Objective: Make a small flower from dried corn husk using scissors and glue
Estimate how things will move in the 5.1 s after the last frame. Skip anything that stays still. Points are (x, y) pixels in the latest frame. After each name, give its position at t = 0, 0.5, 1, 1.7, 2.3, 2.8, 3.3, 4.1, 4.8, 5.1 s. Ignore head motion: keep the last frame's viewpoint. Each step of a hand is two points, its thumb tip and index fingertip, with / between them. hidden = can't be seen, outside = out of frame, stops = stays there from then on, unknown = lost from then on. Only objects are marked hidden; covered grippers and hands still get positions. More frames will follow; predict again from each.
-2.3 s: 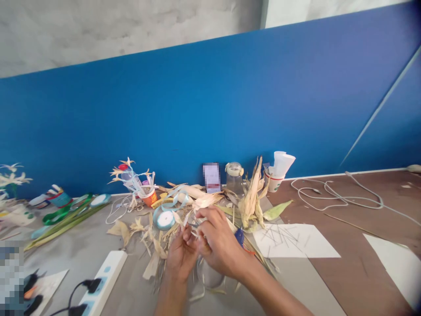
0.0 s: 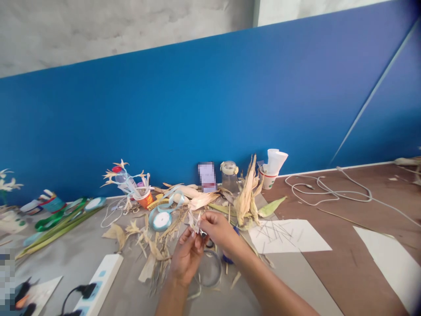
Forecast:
small corn husk flower: (194, 222) (196, 220) (184, 219) (184, 218) (182, 217) (185, 217) stops
blue hot glue gun: (229, 256) (229, 256) (229, 256) (229, 256) (229, 253) (228, 251) (228, 251) (198, 247) (204, 243) (204, 244)
left hand: (197, 232)/(195, 235) (197, 229)/(196, 230) (187, 224)/(187, 226) (186, 224)/(186, 224) (186, 224)/(186, 224) (188, 224)/(189, 228) stops
right hand: (199, 224)/(201, 229) (205, 216)/(207, 222) (217, 216)/(213, 215) (221, 232)/(216, 235) (211, 246)/(210, 251) (245, 258)/(244, 248) (243, 261)/(241, 252) (209, 254)/(210, 252) (210, 253)/(215, 254) (211, 255)/(217, 257)

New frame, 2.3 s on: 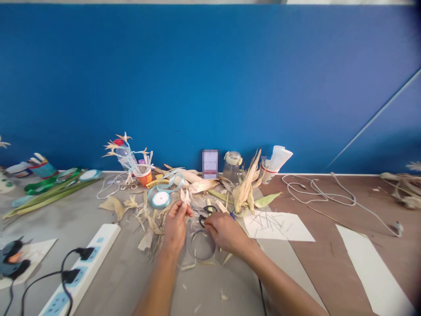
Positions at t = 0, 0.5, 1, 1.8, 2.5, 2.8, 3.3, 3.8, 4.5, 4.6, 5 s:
blue hot glue gun: (232, 233) (229, 230) (228, 231) (211, 221) (213, 220) (213, 221) stops
right hand: (209, 226)/(207, 230) (238, 240)/(238, 231) (236, 241)/(235, 234) (209, 232)/(210, 230) (209, 231)/(213, 233) (210, 233)/(216, 235) stops

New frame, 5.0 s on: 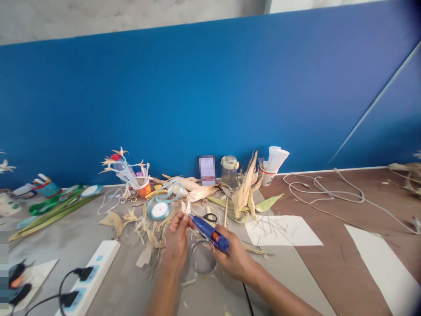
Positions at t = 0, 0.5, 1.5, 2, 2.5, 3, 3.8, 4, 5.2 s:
small corn husk flower: (187, 208) (187, 208) (189, 209) (186, 209) (188, 210) (198, 217) (201, 216) (201, 216) (207, 216)
blue hot glue gun: (211, 233) (211, 231) (203, 244) (204, 258) (232, 246) (246, 256) stops
left hand: (189, 216)/(188, 216) (190, 216)/(189, 217) (191, 217)/(191, 218) (189, 216)/(189, 216) (190, 217)/(191, 218) (197, 221)/(197, 225) (200, 221)/(201, 227) (200, 221)/(201, 227) (205, 227)/(205, 223)
right hand: (210, 243)/(217, 245) (210, 243)/(217, 244) (214, 252)/(210, 248) (219, 262)/(212, 257) (245, 257)/(238, 246) (206, 222)/(202, 226) (201, 221)/(201, 223) (201, 221)/(202, 223) (206, 220)/(206, 224)

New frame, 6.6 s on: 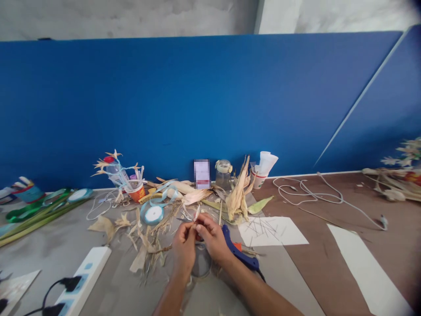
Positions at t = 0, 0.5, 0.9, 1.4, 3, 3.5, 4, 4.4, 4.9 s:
small corn husk flower: (197, 215) (200, 214) (197, 215) (193, 220) hidden (195, 221) (194, 221) (192, 220) (192, 225)
right hand: (197, 224)/(193, 221) (199, 219)/(200, 224) (195, 223)/(197, 229) (203, 214)/(200, 219) unknown

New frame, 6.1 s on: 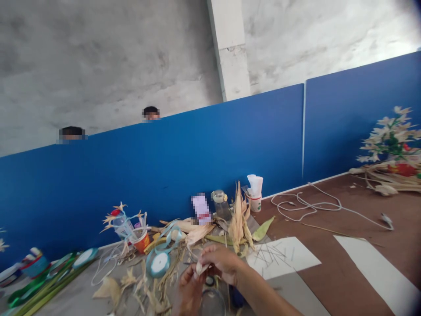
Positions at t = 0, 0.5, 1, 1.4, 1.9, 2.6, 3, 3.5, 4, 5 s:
small corn husk flower: (200, 267) (199, 266) (177, 257) (164, 259) (173, 255) (183, 254) (185, 254) (188, 253) (191, 256) hidden
strip of dried corn husk: hidden hidden (216, 271) (216, 271) (216, 271) hidden hidden (216, 219) (210, 222) (209, 222)
left hand: (199, 272)/(201, 271) (198, 272)/(198, 272) (182, 264)/(180, 264) (172, 262)/(169, 259) (177, 263)/(176, 260) (185, 261)/(186, 261) (188, 261)/(188, 262) (190, 261)/(190, 261) (192, 263)/(195, 263) (195, 272)/(201, 268)
right hand: (199, 261)/(201, 261) (200, 255)/(203, 258) (211, 232)/(209, 241) (206, 242)/(207, 246) (214, 248)/(210, 251) (219, 267)/(214, 266) (212, 255)/(208, 258) (222, 217)/(220, 217) (213, 222)/(211, 226) (214, 223)/(214, 229)

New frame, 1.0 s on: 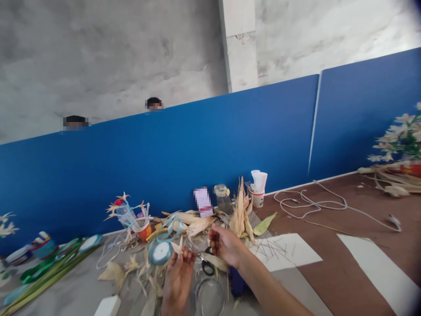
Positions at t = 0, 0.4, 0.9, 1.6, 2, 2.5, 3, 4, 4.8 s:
small corn husk flower: (178, 248) (166, 248) (174, 246) (184, 245) (186, 245) (189, 244) (192, 247) hidden hidden
strip of dried corn husk: (216, 262) (216, 262) (216, 262) hidden hidden (219, 213) (212, 215) (212, 215) (211, 218)
left hand: (183, 254)/(181, 254) (174, 252)/(171, 249) (179, 253)/(177, 250) (186, 251)/(187, 252) (189, 251)/(189, 252) (191, 251)/(191, 251) (193, 253)/(195, 254) (196, 262)/(201, 258) (182, 264)/(180, 248)
right hand: (212, 225)/(211, 234) (207, 235)/(208, 239) (215, 240)/(211, 243) (219, 259)/(214, 257) (212, 247)/(209, 249) (224, 211)/(223, 211) (215, 215)/(213, 219) (216, 216)/(216, 222) (215, 219)/(214, 224)

